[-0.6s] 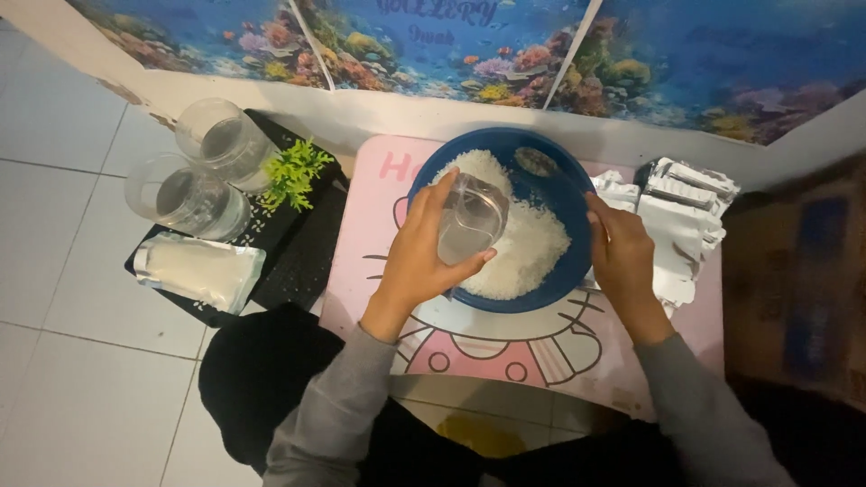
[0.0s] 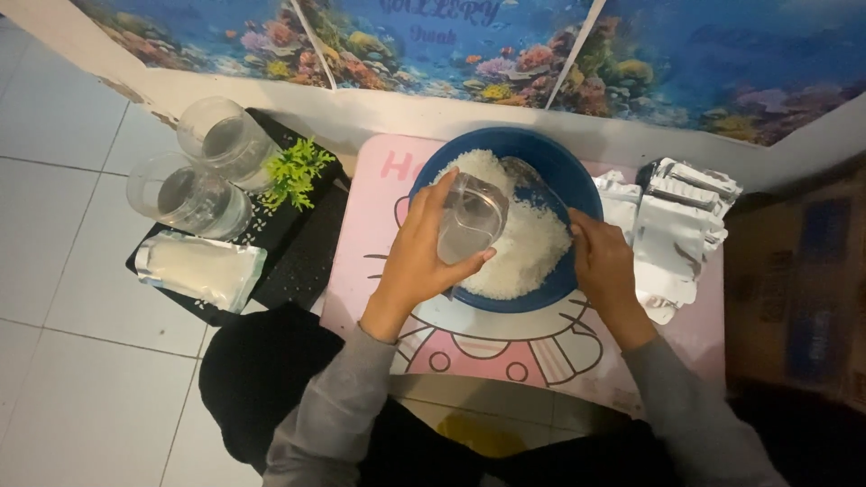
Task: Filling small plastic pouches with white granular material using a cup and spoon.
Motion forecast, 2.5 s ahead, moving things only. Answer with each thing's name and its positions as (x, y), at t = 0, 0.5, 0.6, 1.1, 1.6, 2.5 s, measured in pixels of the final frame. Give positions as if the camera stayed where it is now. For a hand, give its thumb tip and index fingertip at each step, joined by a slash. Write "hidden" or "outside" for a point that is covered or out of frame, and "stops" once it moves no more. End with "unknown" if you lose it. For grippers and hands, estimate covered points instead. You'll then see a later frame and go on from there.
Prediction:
metal spoon: (536, 187) (554, 214) (556, 215) (567, 194) (554, 205) (569, 204)
right hand: (576, 228)/(572, 213) (595, 246)/(587, 234) (604, 246)/(592, 237) (615, 227)/(607, 214) (609, 232)/(594, 226) (625, 222)/(616, 216)

